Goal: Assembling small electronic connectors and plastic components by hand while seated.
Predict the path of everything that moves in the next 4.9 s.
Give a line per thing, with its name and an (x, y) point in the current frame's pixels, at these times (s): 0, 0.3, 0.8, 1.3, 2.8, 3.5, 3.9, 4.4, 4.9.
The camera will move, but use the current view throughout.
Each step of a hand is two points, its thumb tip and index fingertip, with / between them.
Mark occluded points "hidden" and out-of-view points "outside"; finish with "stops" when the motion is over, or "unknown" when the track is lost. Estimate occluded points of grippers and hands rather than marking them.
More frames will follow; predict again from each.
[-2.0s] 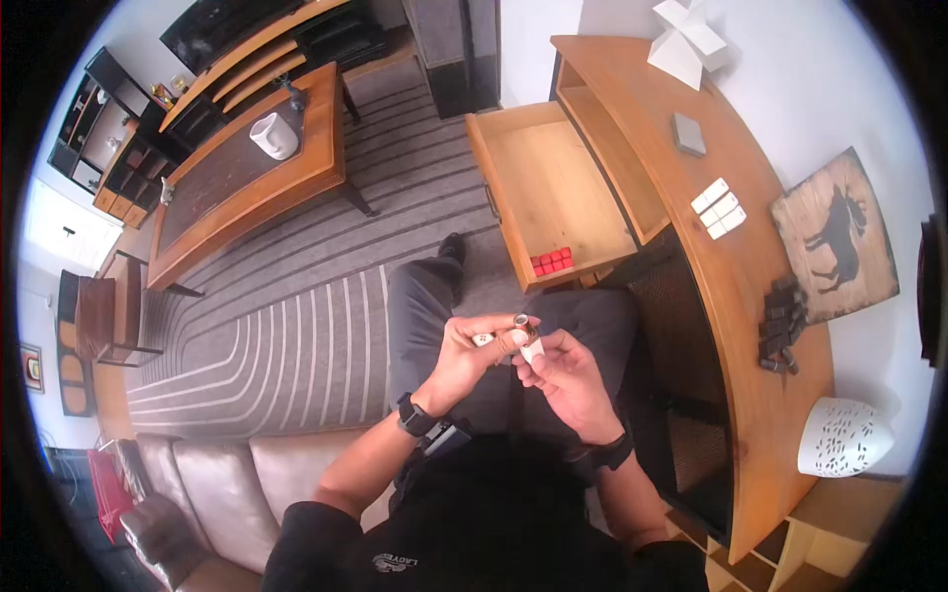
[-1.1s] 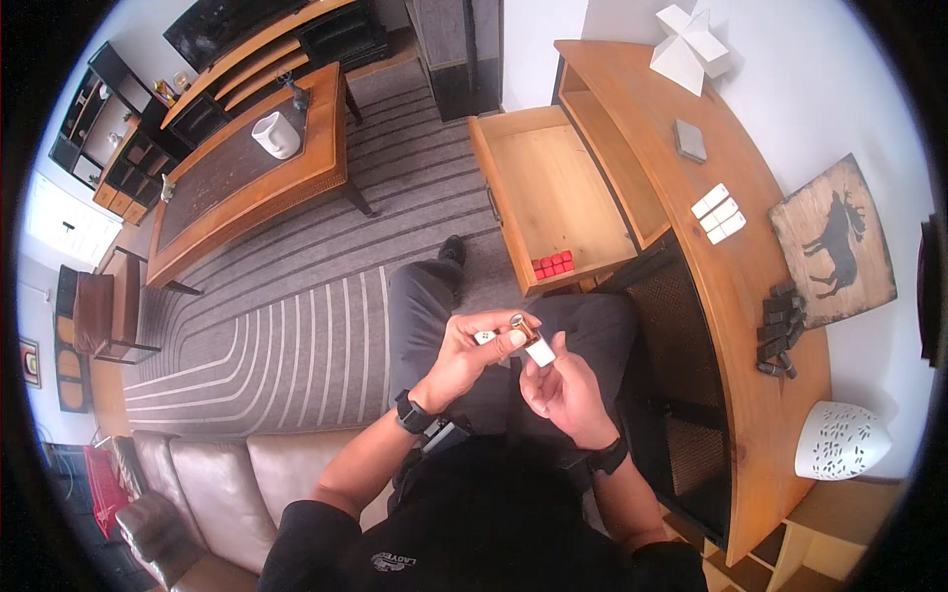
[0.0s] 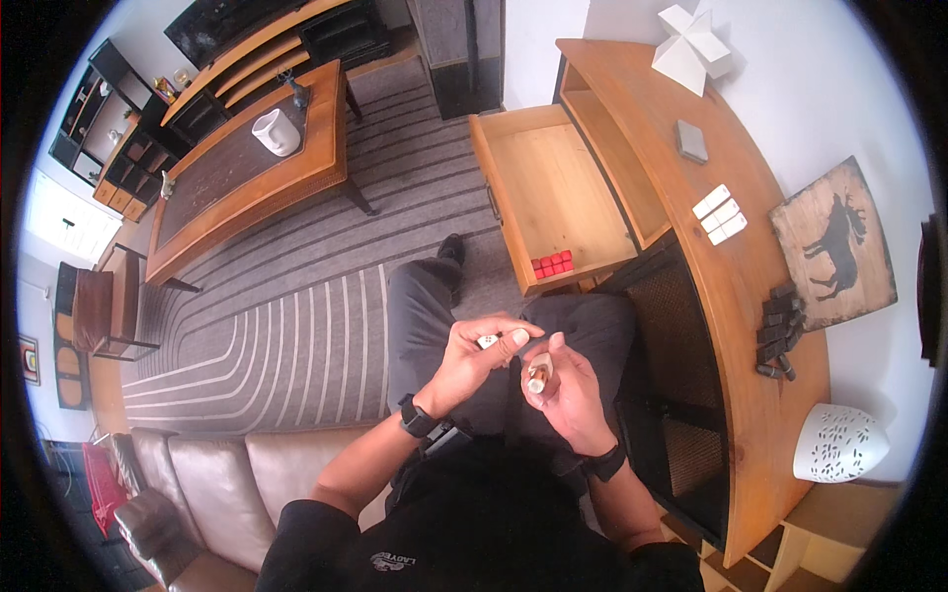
white and gold lipstick tube: (539, 374) (546, 346) (529, 344) (532, 349) (522, 341) (534, 336) (515, 348) (526, 387) (750, 276)
white lipstick cap: (487, 342) (499, 351) (483, 343) (485, 344) (476, 335) (479, 316) (492, 319) (517, 356) hidden
left hand: (523, 337)/(536, 330) (537, 355)/(549, 337) (525, 343)/(532, 330) (527, 349)/(535, 334) (519, 336)/(523, 324) (501, 313)/(514, 297) (472, 295)/(494, 297) (526, 359)/(549, 349) (511, 356)/(528, 337)
right hand: (562, 337)/(526, 361) (575, 325)/(536, 337) (548, 349)/(527, 344) (550, 351)/(531, 342) (541, 349)/(528, 348) (530, 355)/(543, 337) (525, 355)/(520, 348) (549, 375)/(518, 394) (741, 284)/(755, 277)

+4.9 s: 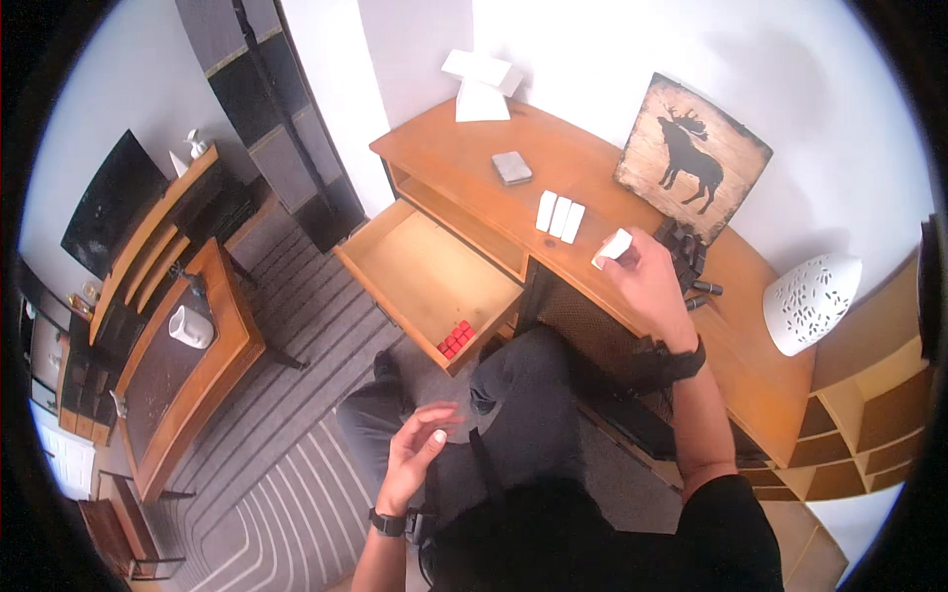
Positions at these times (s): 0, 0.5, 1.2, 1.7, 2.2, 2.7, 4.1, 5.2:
white and gold lipstick tube: (612, 247) (589, 227) (585, 223) (573, 241) (432, 252) hidden hidden hidden
bunch of white lipstick tubes: (560, 216) (560, 216) (559, 217) (552, 222) (410, 234) (394, 258) (372, 246) (361, 252)
left hand: (445, 434)/(451, 412) (438, 435)/(443, 422) (398, 434)/(403, 429) (391, 432)/(395, 430) (390, 422)/(390, 418) (395, 427)/(396, 416) stops
right hand: (606, 260)/(617, 245) (584, 240)/(595, 227) (560, 222)/(581, 175) (539, 223)/(549, 206) (393, 225)/(403, 215) (380, 241)/(395, 249) (379, 232)/(377, 244) (382, 247)/(385, 245)

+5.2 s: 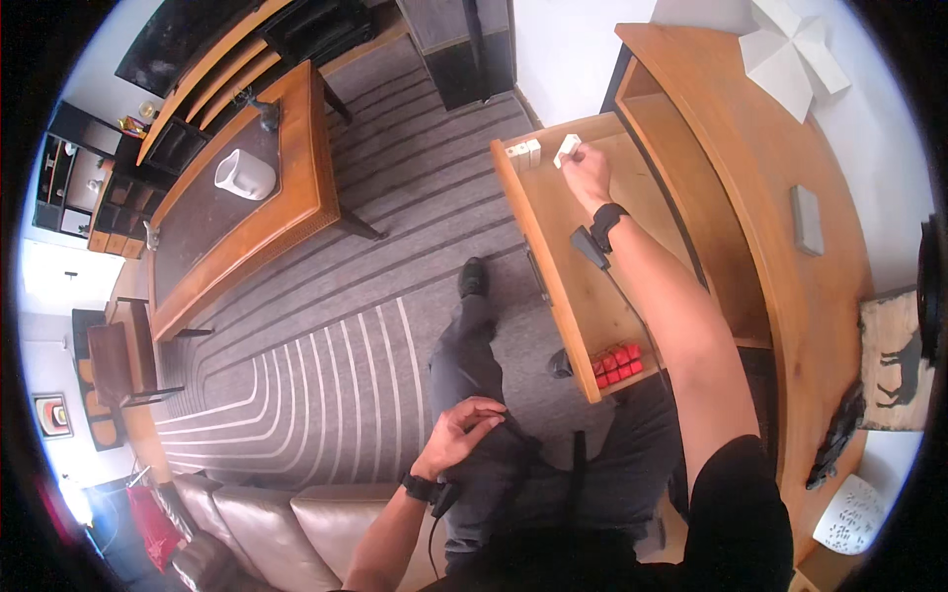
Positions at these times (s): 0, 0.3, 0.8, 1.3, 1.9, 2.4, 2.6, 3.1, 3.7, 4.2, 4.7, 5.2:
bunch of black square lipstick tubes: hidden hidden hidden hidden hidden (824, 453) (829, 455) (837, 401) (824, 370) stops
left hand: (494, 421)/(501, 409) (491, 424)/(498, 410) (491, 414)/(495, 399) (585, 434)/(589, 420) (586, 476)/(593, 464) (589, 485)/(598, 473) (581, 485)/(590, 475) (581, 492)/(587, 481) (551, 486)/(555, 473) (562, 485)/(567, 473) (567, 487)/(572, 475) (568, 485)/(575, 473)
right hand: (559, 160)/(562, 157) (543, 161)/(544, 153) (605, 283)/(609, 254) (844, 467)/(850, 454) (828, 469)/(834, 456) (829, 467)/(835, 450) (826, 471)/(838, 453) (830, 416)/(853, 385) (854, 403)/(870, 377) (866, 455)/(871, 444) (843, 463)/(850, 448) (834, 460)/(841, 448)

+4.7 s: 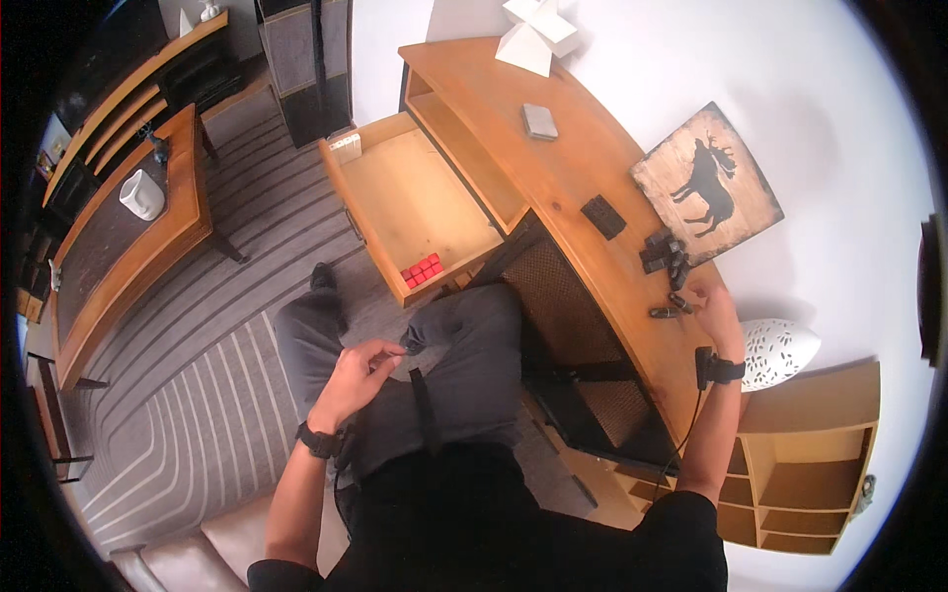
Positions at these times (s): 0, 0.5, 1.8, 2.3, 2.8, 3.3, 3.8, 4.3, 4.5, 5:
right hand: (697, 302)/(695, 287) (685, 305)/(687, 293) (661, 256)/(651, 248) (660, 243)/(654, 223) (708, 222)/(702, 225) (685, 263)/(679, 246) (685, 253)/(692, 238) (637, 266)/(652, 257) (639, 257)/(653, 248) (623, 265)/(637, 259)

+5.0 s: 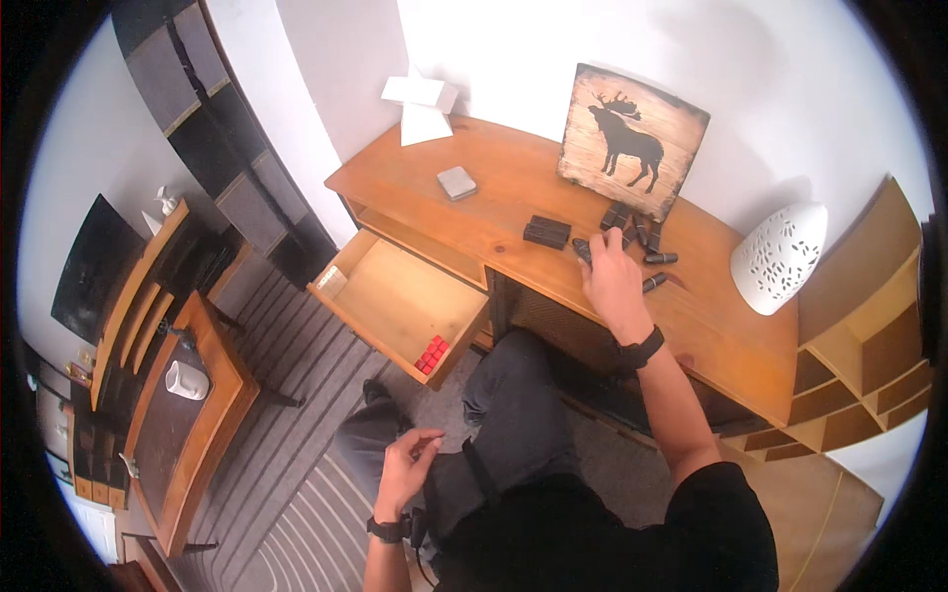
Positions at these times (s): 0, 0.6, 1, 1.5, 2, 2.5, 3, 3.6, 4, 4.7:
black square lipstick tube: hidden (628, 242) (637, 235) (532, 331) (486, 407) (632, 275) (482, 412) (477, 408) (453, 435) (439, 430)
black lipstick cap: hidden hidden hidden hidden hidden hidden hidden (398, 453) (424, 459) (405, 452)
short black square lipstick piece: hidden hidden hidden (575, 319) (510, 395) (558, 333) (603, 268) stops
left hand: (438, 444)/(440, 435) (445, 443)/(446, 435) (446, 442)/(447, 432) (468, 431)/(460, 403) (487, 439)/(478, 412) (468, 444)/(466, 426) (472, 431)/(447, 391) (423, 443)/(420, 420) (459, 440)/(453, 423) (439, 431)/(427, 423)
right hand: (587, 263)/(596, 251) (642, 245)/(634, 233) (650, 247)/(635, 231) (546, 331)/(543, 313) (495, 412)/(492, 389) (646, 285)/(633, 263) (484, 431)/(477, 401) (485, 422)/(474, 399) (455, 447)/(453, 428) (447, 444)/(452, 422)

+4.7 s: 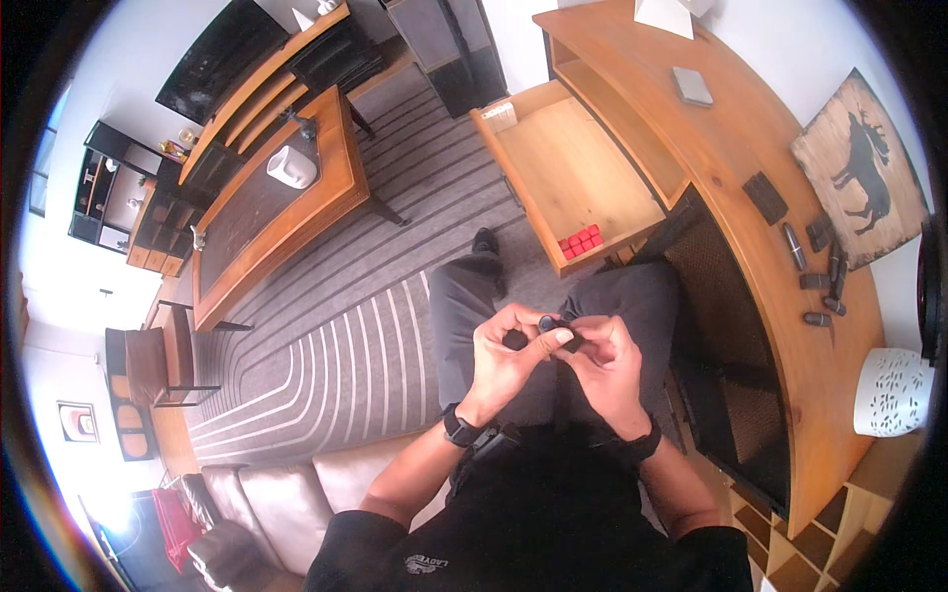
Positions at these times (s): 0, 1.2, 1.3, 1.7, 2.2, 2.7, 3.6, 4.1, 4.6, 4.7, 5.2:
black square lipstick tube: (561, 333) (567, 344) (561, 343) (560, 330) (553, 351) (749, 165) (731, 170) stops
black lipstick cap: (514, 339) (522, 307) (534, 318) (534, 310) (537, 337) hidden hidden hidden hidden hidden hidden
black square lipstick tube: hidden hidden hidden hidden hidden hidden (767, 201) (793, 221) (639, 289) (607, 313) (577, 334)
left hand: (564, 336)/(555, 319) (507, 289)/(532, 268) (522, 300)/(549, 278) (535, 313)/(559, 289) (549, 347)/(579, 311) (545, 358)/(553, 310) (562, 357)/(571, 330) (561, 353)/(571, 329) (575, 345)/(577, 295) (577, 346)/(572, 291) (532, 308)/(544, 289)
right hand: (559, 351)/(580, 331) (585, 352)/(576, 340) (572, 350)/(562, 341) (577, 332)/(558, 332) (580, 332)/(559, 350) (740, 179)/(751, 161) (768, 216)/(779, 203) (786, 235)/(799, 230) (637, 303)/(652, 280) (621, 318)/(629, 293) (586, 359)/(584, 333)

